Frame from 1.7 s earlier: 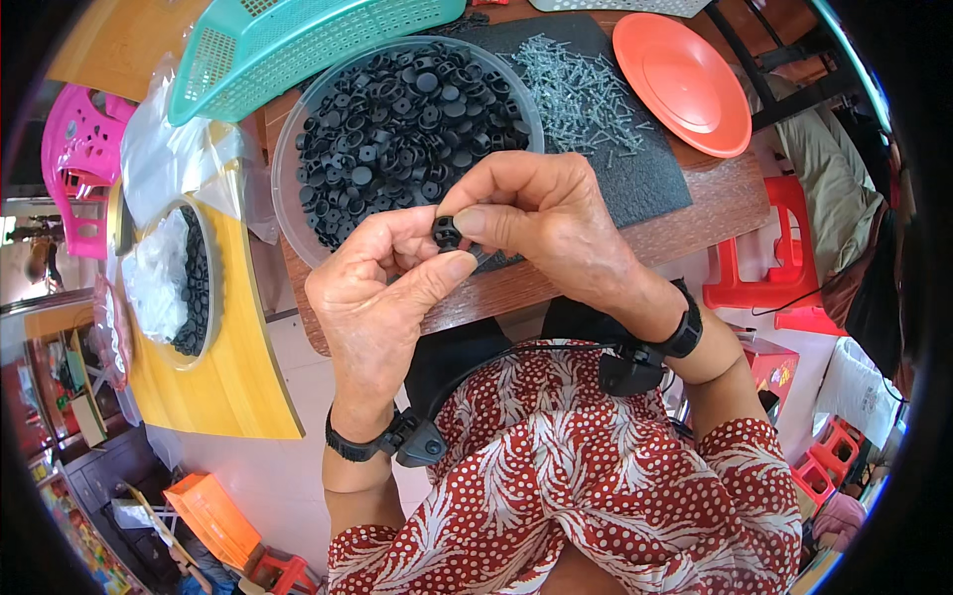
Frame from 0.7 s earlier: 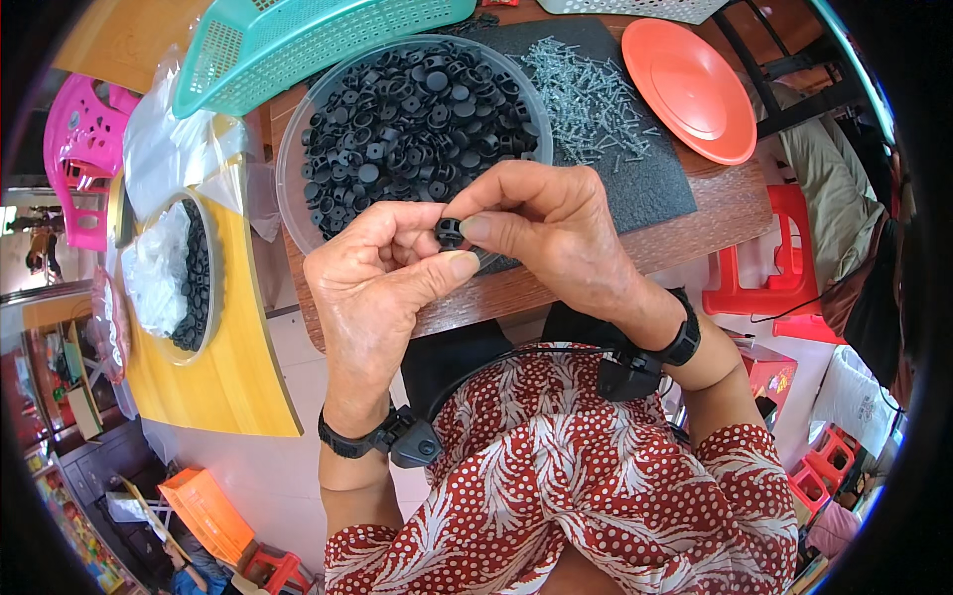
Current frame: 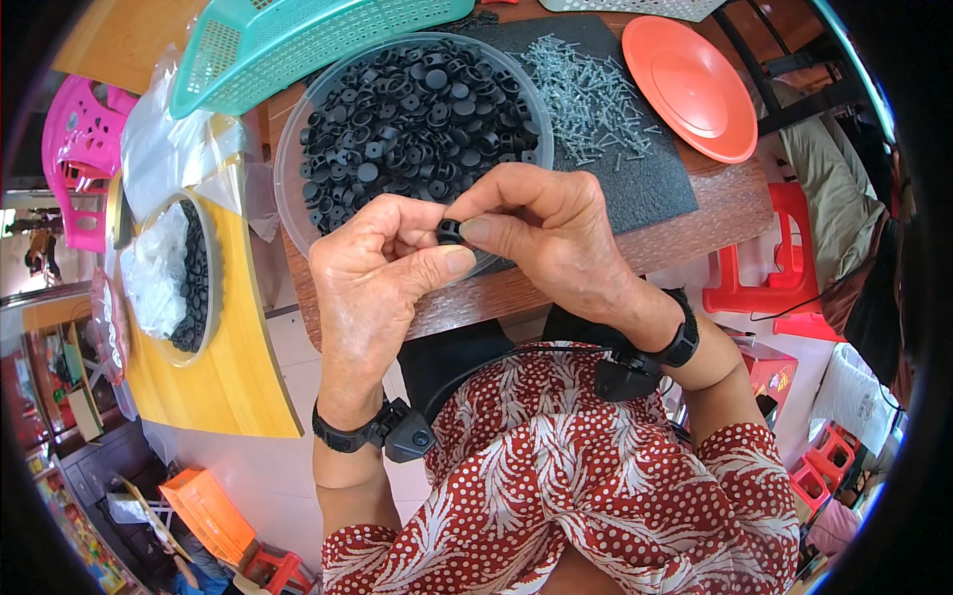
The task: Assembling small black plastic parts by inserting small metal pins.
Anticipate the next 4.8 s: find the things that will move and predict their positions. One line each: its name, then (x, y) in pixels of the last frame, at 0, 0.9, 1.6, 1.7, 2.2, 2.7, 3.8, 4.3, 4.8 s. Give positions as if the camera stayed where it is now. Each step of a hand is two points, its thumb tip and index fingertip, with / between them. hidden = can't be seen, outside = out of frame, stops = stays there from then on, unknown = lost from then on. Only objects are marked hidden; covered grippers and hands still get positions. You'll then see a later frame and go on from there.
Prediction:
left hand: (469, 253)/(451, 221) (478, 245)/(431, 234) (530, 383)/(566, 317) outside/(666, 476) unknown
right hand: (469, 226)/(463, 217) (472, 227)/(473, 216) outside (582, 13)/outside (589, 179)/(575, 166) (585, 197)/(573, 187) (581, 183)/(573, 172) stops

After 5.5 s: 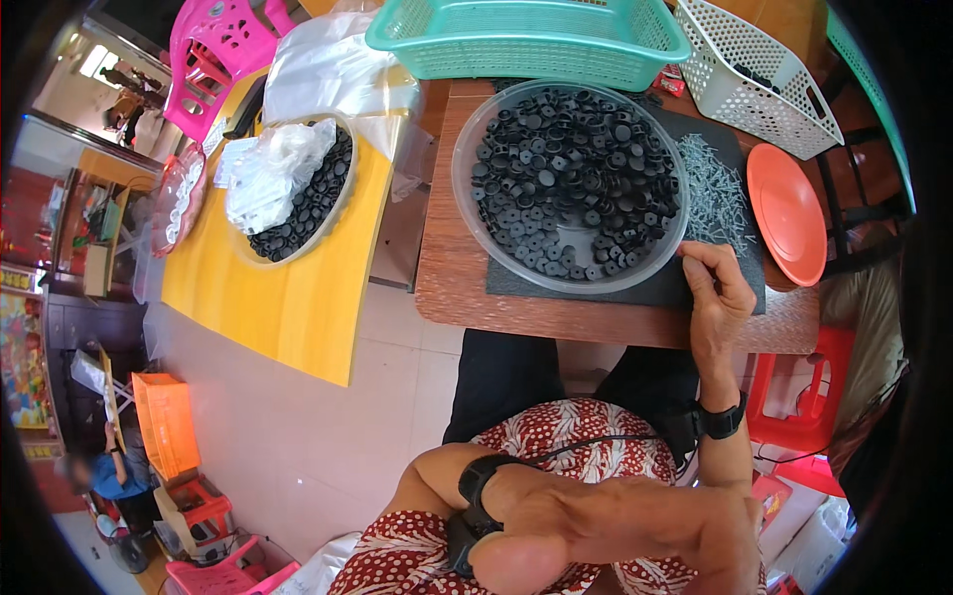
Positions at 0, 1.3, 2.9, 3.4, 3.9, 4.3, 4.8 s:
left hand: (490, 555)/outside (509, 551)/(702, 593) (490, 518)/(731, 587) (540, 258)/(538, 243) (536, 212)/(548, 204) (526, 209)/(543, 200) (513, 211)/(529, 205)

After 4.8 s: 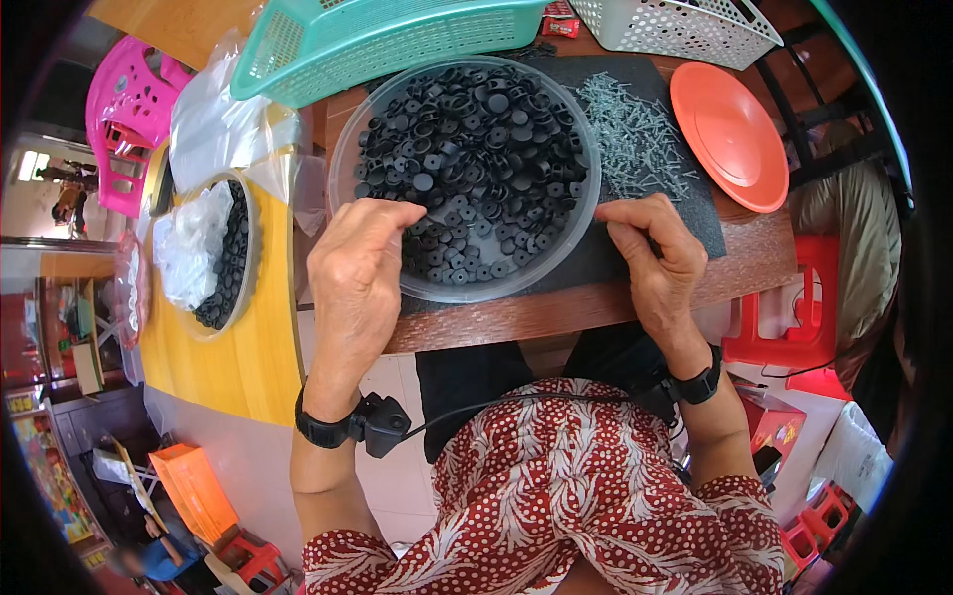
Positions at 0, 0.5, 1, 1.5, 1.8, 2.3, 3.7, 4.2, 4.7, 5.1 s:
small black plastic disc: hidden hidden hidden hidden hidden hidden (504, 270) (513, 268) (475, 268) (485, 277)
left hand: (398, 230)/(415, 218) (387, 224)/(397, 207) (427, 223)/(426, 213) (430, 231)/(432, 209) (446, 231)/(446, 211) (458, 242)/(457, 225) (491, 275)/(480, 255) (498, 272)/(496, 244) (471, 276)/(474, 243) (468, 281)/(483, 253)
right hand: (614, 223)/(612, 214) (617, 224)/(617, 214) (615, 225)/(613, 216) (612, 225)/(612, 215) (611, 223)/(611, 216) (611, 224)/(609, 217) (520, 272)/(521, 253) (529, 275)/(541, 261) (621, 231)/(619, 217) (633, 237)/(631, 227)

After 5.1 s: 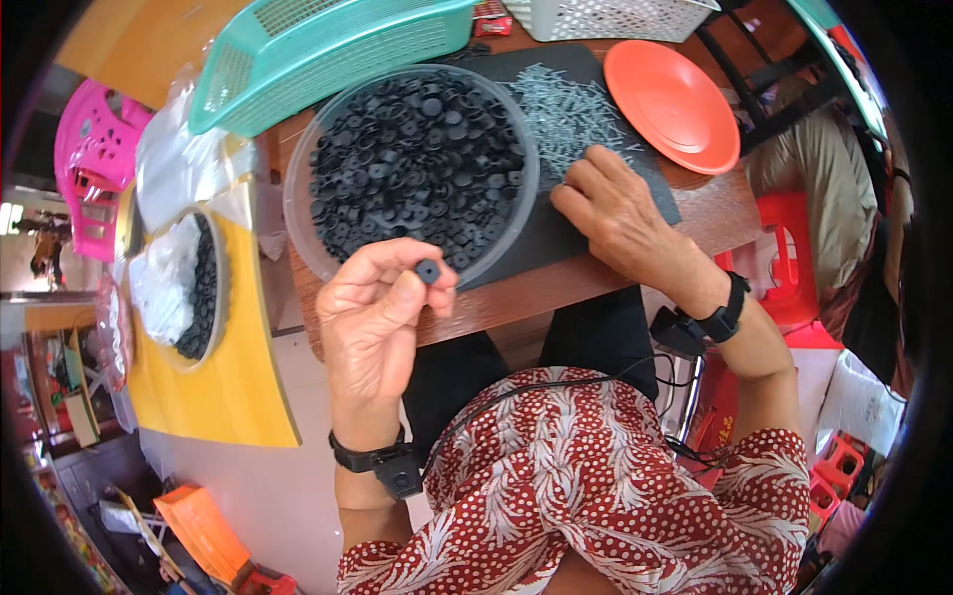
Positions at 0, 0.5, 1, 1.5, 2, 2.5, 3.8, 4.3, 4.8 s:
small black plastic disc: (427, 271) (432, 274) (438, 279) (430, 284) (421, 313) (374, 307) (390, 289) (387, 281) (398, 280)
small metal pin: hidden hidden (444, 274) (443, 279) (411, 291) (384, 301) (404, 285) (396, 275) (408, 275)
left hand: (410, 276)/(424, 249) (417, 281)/(431, 252) (423, 286)/(429, 257) (422, 292)/(421, 264) (417, 319)/(412, 291) (365, 311)/(363, 293) (384, 297)/(374, 273) (375, 288)/(376, 263) (396, 289)/(381, 263)
right hand: (579, 216)/(575, 207) (511, 232)/(511, 211) (464, 271)/(460, 258) (465, 279)/(464, 267) (451, 319)/(440, 299) (423, 236)/(414, 229) (444, 277)/(432, 255) (431, 280)/(422, 251) (449, 269)/(428, 241)

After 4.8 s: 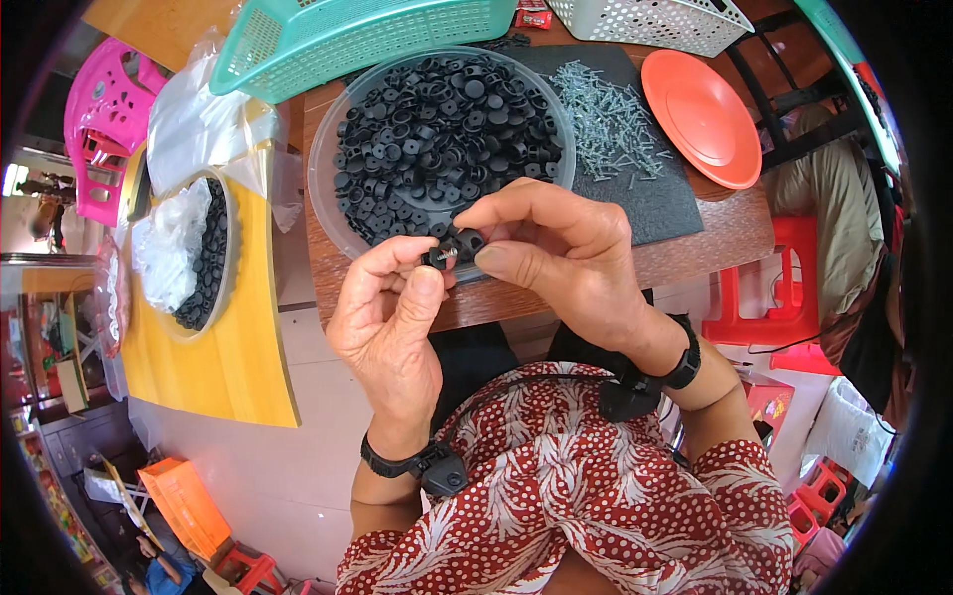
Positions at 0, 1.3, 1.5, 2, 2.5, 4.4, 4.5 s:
small black plastic disc: (436, 259) (451, 261) (452, 261) (453, 259) (462, 260) (497, 240) (503, 229)
small metal pin: (447, 254) (465, 254) (466, 254) hidden hidden hidden hidden
round black plastic cap: (468, 245) (468, 252) (469, 252) (464, 254) (472, 257) (500, 241) (508, 229)
left hand: (434, 268)/(419, 240) (456, 269)/(437, 251) (462, 268)/(441, 251) (473, 274)/(439, 243) (478, 278)/(451, 235) (531, 268)/(489, 243) (539, 263)/(498, 232)
right hand: (490, 252)/(474, 221) (488, 253)/(465, 232) (488, 253)/(465, 231) (483, 258)/(463, 238) (492, 254)/(482, 240) (519, 243)/(515, 225) (524, 227)/(521, 211)

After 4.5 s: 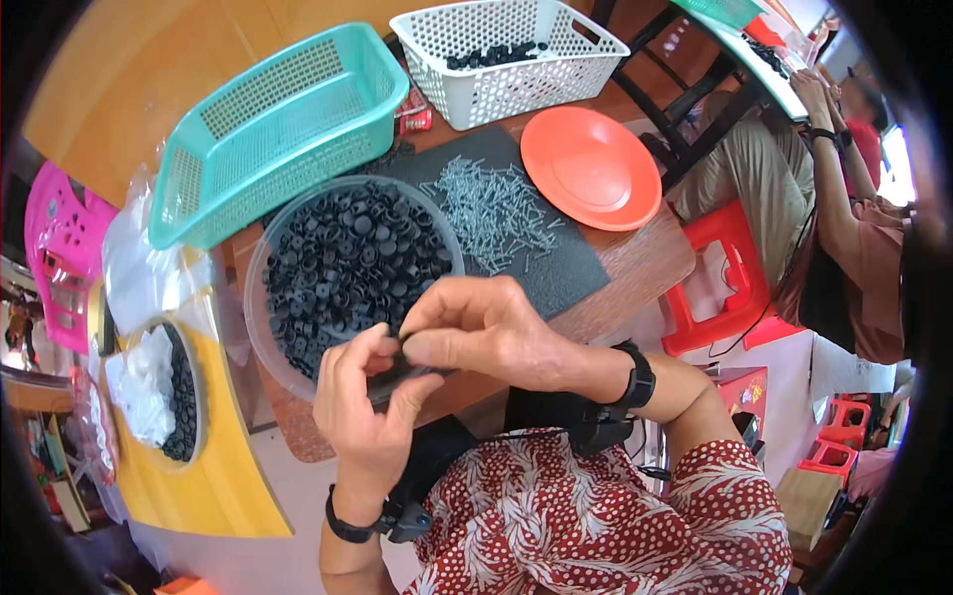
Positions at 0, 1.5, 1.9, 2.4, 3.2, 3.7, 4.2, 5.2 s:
small black plastic disc: hidden hidden hidden (338, 326) (362, 333) (360, 340) (373, 338) (357, 352)
left hand: (442, 370)/(400, 355) (340, 376)/(323, 359) (336, 319)/(326, 301) (343, 337)/(327, 325) (366, 343)/(349, 322) (367, 346)/(346, 339) (357, 365)/(333, 349) (362, 361)/(343, 343)
right hand: (420, 345)/(416, 330) (453, 263)/(444, 257) (465, 300)/(459, 295) (413, 318)/(404, 308) (376, 327)/(367, 323) (373, 336)/(358, 323) (384, 338)/(374, 330) (442, 301)/(438, 287)

